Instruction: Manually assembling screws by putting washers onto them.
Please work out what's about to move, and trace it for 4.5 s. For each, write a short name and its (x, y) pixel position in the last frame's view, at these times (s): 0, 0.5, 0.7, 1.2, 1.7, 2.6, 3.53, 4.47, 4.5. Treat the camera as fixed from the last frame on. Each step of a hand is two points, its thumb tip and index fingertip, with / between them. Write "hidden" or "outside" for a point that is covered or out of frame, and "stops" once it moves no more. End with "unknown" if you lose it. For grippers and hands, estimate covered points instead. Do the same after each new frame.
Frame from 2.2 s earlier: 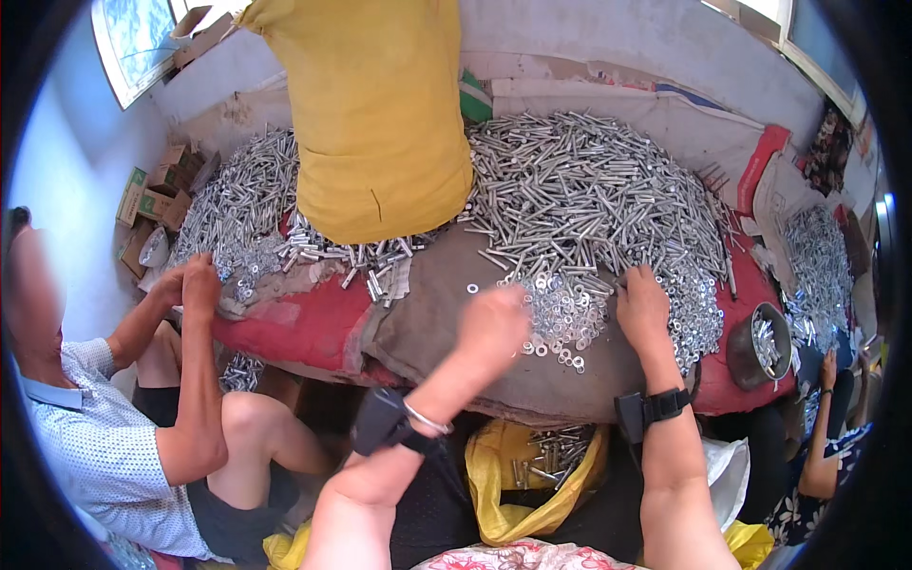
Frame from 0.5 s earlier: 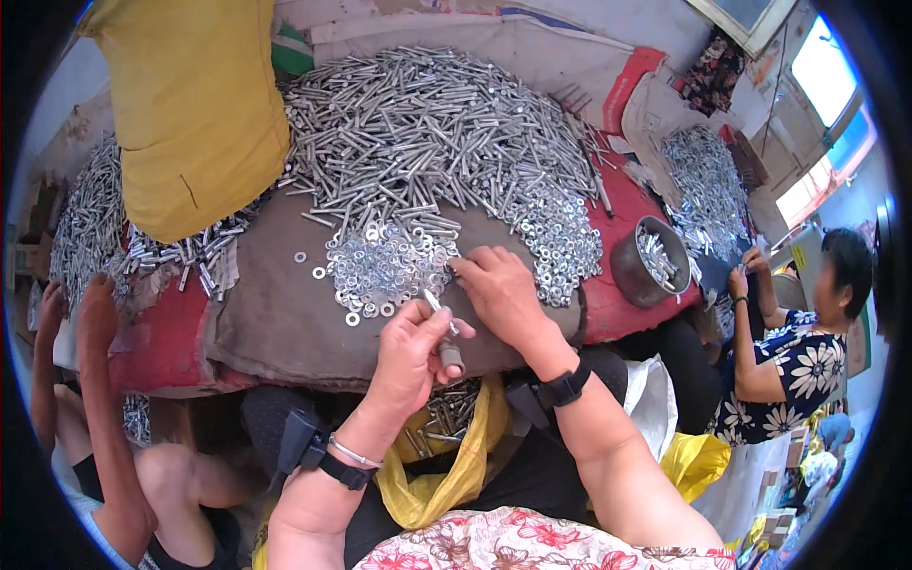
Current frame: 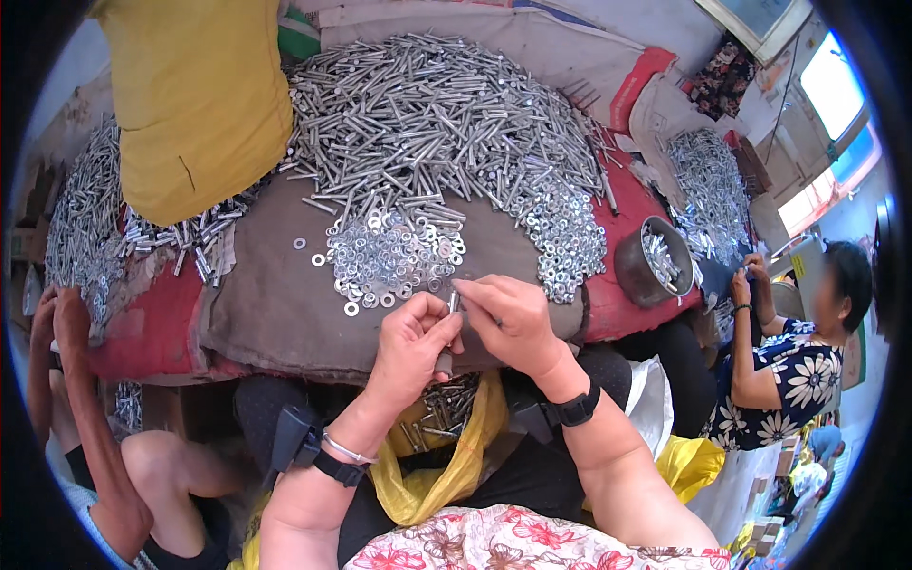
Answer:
silver bolt with sleeve: (452, 308) (433, 302) (435, 293) (443, 294) (450, 307) (449, 293) (450, 295) hidden hidden
left hand: (459, 316)/(454, 320) (438, 302)/(439, 310) (437, 300)/(438, 309) (447, 307)/(444, 310) (456, 315)/(450, 320) (451, 306)/(447, 308) (446, 312)/(439, 313) (286, 234)/(280, 229) (260, 227)/(255, 220)
right hand: (471, 303)/(464, 286) (451, 307)/(440, 288) (469, 264)/(469, 247) (461, 293)/(457, 279) (465, 291)/(462, 293) (464, 281)/(464, 280) (470, 262)/(410, 260) (499, 229)/(499, 219) (502, 229)/(503, 218)

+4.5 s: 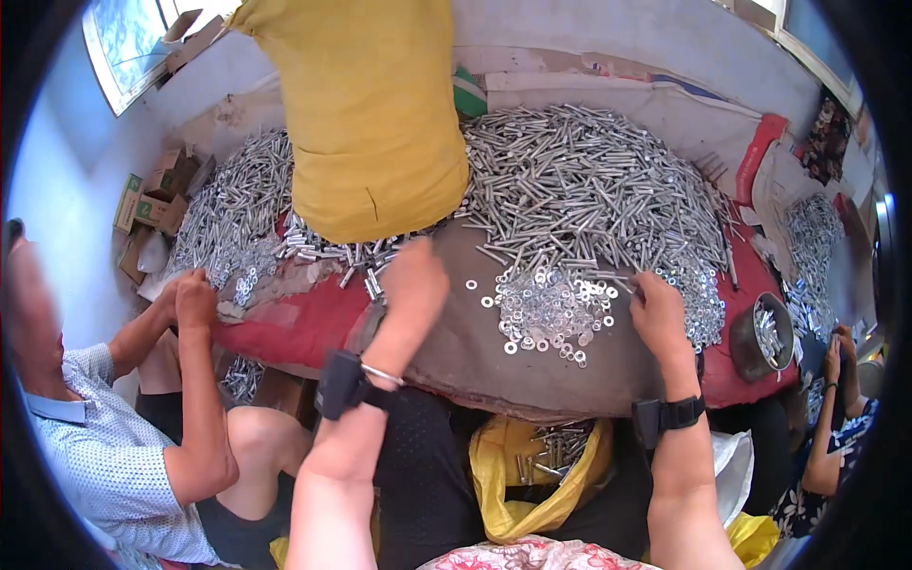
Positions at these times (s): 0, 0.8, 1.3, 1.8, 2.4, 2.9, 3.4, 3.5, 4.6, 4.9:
silver bolt with sleeve: (624, 286) (572, 326) (562, 334) (567, 334) (583, 352) (589, 357) (591, 356) (591, 356) (584, 351) (588, 359)
left hand: (432, 263)/(427, 256) (544, 301)/(542, 312) (543, 311)/(543, 323) (549, 314)/(548, 327) (585, 347)/(584, 357) (592, 356)/(585, 368) (594, 364)/(590, 369) (594, 364)/(589, 369) (587, 357)/(584, 360) (591, 366)/(586, 368)
right hand: (640, 296)/(641, 286) (591, 342)/(589, 329) (587, 356)/(586, 347) (589, 356)/(590, 348) (620, 310)/(610, 298) (630, 331)/(633, 321) (608, 357)/(606, 345) (607, 355)/(605, 344) (600, 347)/(600, 335) (601, 350)/(596, 347)

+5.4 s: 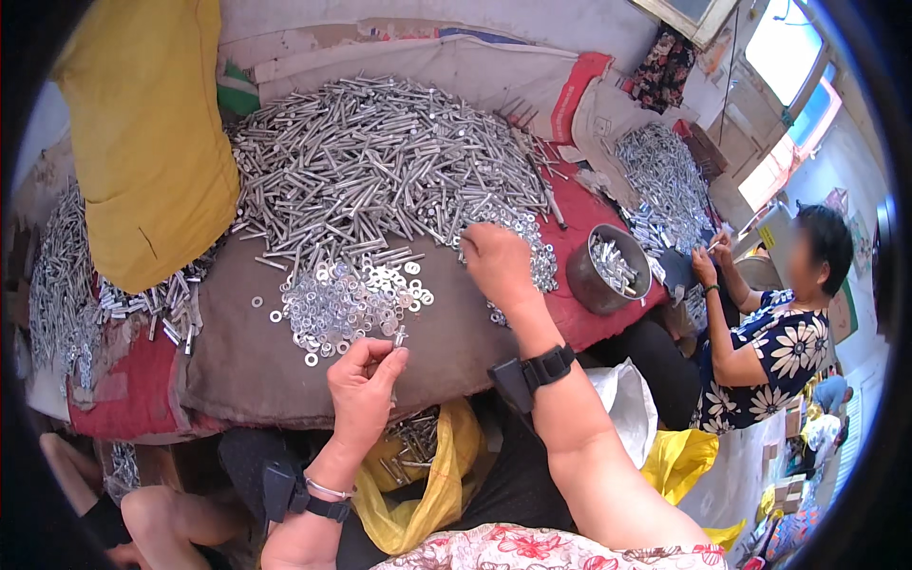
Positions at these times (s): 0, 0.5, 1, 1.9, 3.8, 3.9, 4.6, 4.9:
silver bolt with sleeve: (399, 339) (398, 338) (401, 341) (449, 379) hidden hidden hidden hidden
silver bolt with sleeve: hidden hidden hidden hidden (407, 319) (409, 322) (400, 361) (404, 347)
small hex nut: hidden (439, 269) (405, 324) (461, 372) hidden hidden hidden hidden
left hand: (405, 353)/(399, 354) (401, 352)/(397, 352) (401, 352)/(397, 354) (436, 388)/(434, 385) (387, 333)/(384, 332) (389, 334)/(386, 334) (404, 342)/(403, 354) (414, 349)/(410, 360)
right hand: (465, 241)/(472, 241) (447, 275)/(453, 274) (414, 328)/(411, 322) (414, 299)/(365, 306) (426, 300)/(421, 291) (429, 304)/(424, 298) (428, 288)/(421, 282) (418, 331)/(411, 320)

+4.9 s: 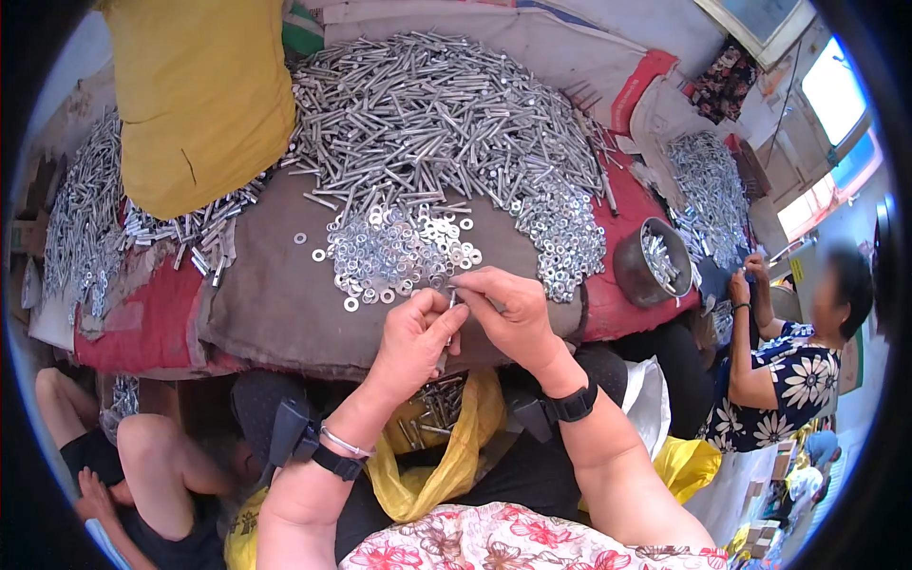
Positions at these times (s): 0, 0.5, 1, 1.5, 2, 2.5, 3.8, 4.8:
silver bolt with sleeve: (452, 304) (440, 298) (441, 294) (445, 304) (447, 295) (446, 295) (449, 305) (393, 268)
small hex nut: hidden hidden hidden hidden (505, 205) (452, 280) (453, 298) hidden
left hand: (463, 306)/(455, 318) (450, 302)/(446, 314) (450, 307)/(445, 312) (451, 312)/(441, 320) (450, 311)/(440, 317) (452, 308)/(444, 312) (453, 314)/(441, 318) (399, 279)/(395, 289)
right hand: (469, 289)/(465, 276) (467, 299)/(457, 281) (458, 284)/(455, 271) (456, 287)/(454, 284) (506, 219)/(515, 218) (459, 277)/(460, 273) (459, 288)/(459, 282) (442, 272)/(422, 255)

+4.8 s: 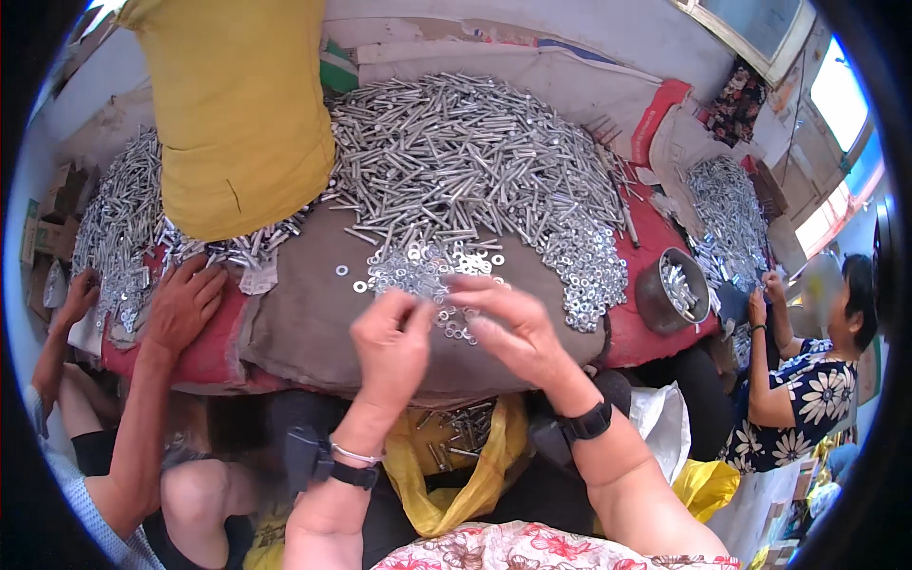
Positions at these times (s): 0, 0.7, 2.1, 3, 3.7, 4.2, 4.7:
silver bolt with sleeve: hidden (507, 244) (464, 321) (480, 323) (460, 325) (467, 342) (470, 340)
left hand: (438, 312)/(434, 321) (380, 251)/(371, 256) (455, 302)/(455, 307) (474, 308)/(482, 317) (454, 313)/(461, 323) (467, 329)/(463, 346) (465, 330)/(468, 342)
right hand: (478, 306)/(459, 290) (523, 249)/(524, 247) (485, 331)/(484, 319) (575, 383)/(577, 382) unknown

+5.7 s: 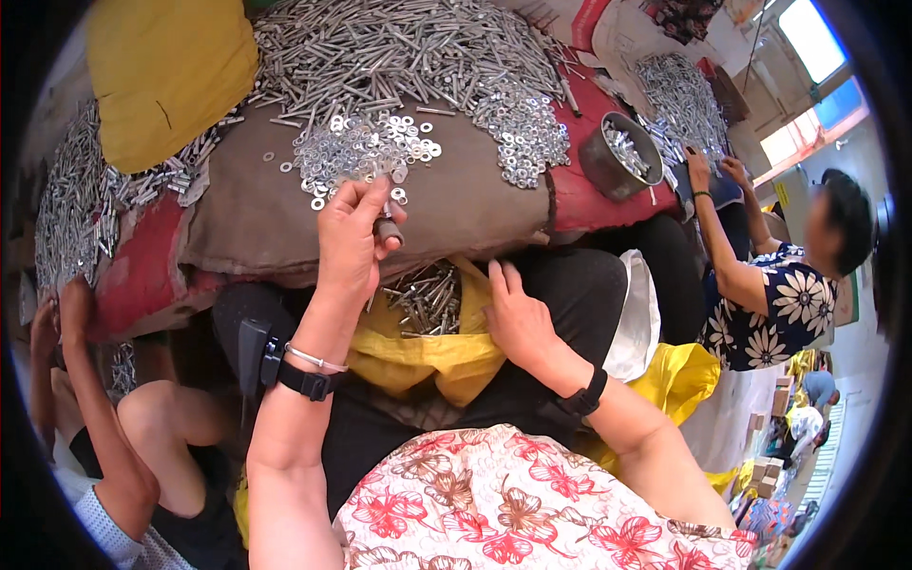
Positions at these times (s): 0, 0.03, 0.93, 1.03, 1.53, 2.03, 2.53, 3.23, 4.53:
silver bolt with sleeve: (383, 199) (386, 202) (431, 365) (434, 367) (342, 283) (357, 175) (381, 192) (407, 198) (415, 190)
open yellow woven bag: (425, 335) (425, 335) (441, 347) (429, 349) (431, 343) (419, 349) (423, 336) stops
left hand: (382, 179)/(384, 196) (380, 181)/(382, 199) (433, 375)/(422, 386) (436, 378)/(425, 388) (331, 280)/(347, 295) (342, 145)/(349, 157) (385, 190)/(386, 202) (414, 204)/(411, 213) (417, 201)/(415, 206)
right hand: (494, 307)/(497, 290) (496, 309)/(499, 295) (522, 306)/(528, 305) (476, 331)/(475, 326) (433, 359)/(420, 339) (422, 326)/(409, 312) (439, 171)/(439, 165) (444, 131)/(448, 131) (432, 185)/(420, 168)

